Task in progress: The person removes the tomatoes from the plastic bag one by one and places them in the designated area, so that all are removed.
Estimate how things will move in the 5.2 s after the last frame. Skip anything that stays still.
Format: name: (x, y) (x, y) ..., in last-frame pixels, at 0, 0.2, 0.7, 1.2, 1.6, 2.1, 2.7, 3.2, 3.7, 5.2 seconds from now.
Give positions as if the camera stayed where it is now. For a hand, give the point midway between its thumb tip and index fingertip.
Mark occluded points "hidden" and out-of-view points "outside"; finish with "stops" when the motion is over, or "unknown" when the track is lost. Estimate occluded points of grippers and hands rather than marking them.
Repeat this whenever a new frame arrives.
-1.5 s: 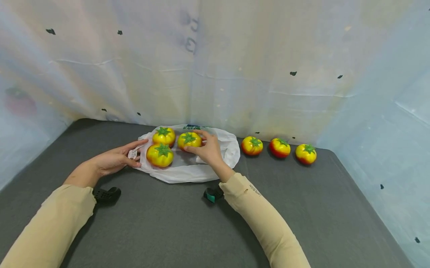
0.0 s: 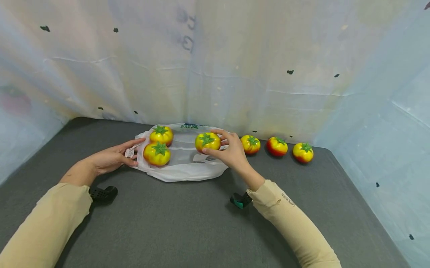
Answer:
yellow-red tomato: (208, 143) (212, 143) (223, 147) (234, 148) (244, 148) (249, 151) (250, 157) (249, 163) stops
right hand: (205, 141) (210, 142) (221, 145) (231, 147) (240, 147) (246, 150) (249, 156) (249, 160) (250, 160) (224, 137)

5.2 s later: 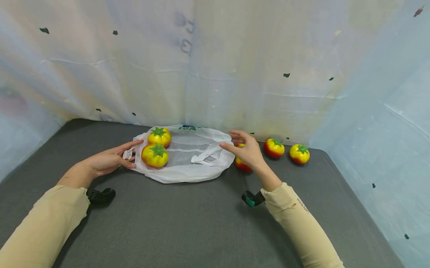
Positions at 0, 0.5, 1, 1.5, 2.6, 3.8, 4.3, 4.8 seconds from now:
yellow-red tomato: (155, 156) (155, 156) (155, 156) (155, 156) (155, 156) (162, 157) (175, 157) (185, 156)
right hand: (222, 138) (206, 137) (192, 139) (175, 142) (156, 153) (159, 155) (171, 155) (181, 153)

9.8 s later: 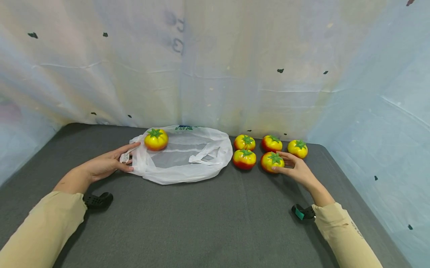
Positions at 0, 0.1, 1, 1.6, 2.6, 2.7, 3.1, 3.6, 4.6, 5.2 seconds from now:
right hand: (273, 160) (273, 160) (277, 148) (265, 142) (234, 141) (230, 141) (220, 141) (206, 145) (179, 140) (166, 137)

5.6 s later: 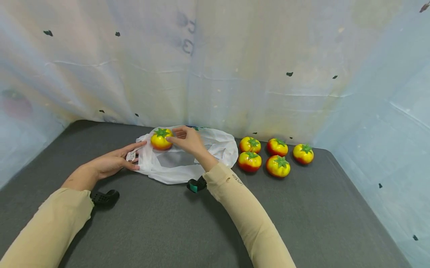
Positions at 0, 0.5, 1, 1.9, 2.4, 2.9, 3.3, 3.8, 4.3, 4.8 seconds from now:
yellow-red tomato: (161, 139) (162, 139) (162, 139) (163, 144) (168, 146) (181, 146) (191, 148) (202, 148) (214, 150) (228, 151)
right hand: (166, 135) (163, 133) (159, 134) (159, 139) (164, 141) (178, 142) (188, 144) (201, 146) (212, 148) (227, 149)

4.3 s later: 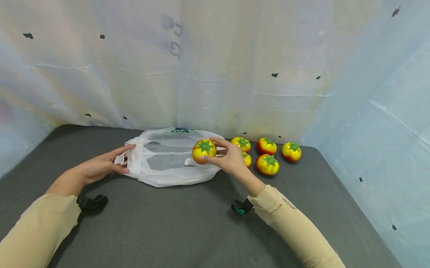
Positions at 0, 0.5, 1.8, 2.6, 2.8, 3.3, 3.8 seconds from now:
yellow-red tomato: (204, 151) (218, 151) (252, 148) (276, 147) (279, 148) (285, 150) (291, 153)
right hand: (202, 149) (217, 149) (254, 145) (277, 144) (281, 145) (288, 146) (295, 150)

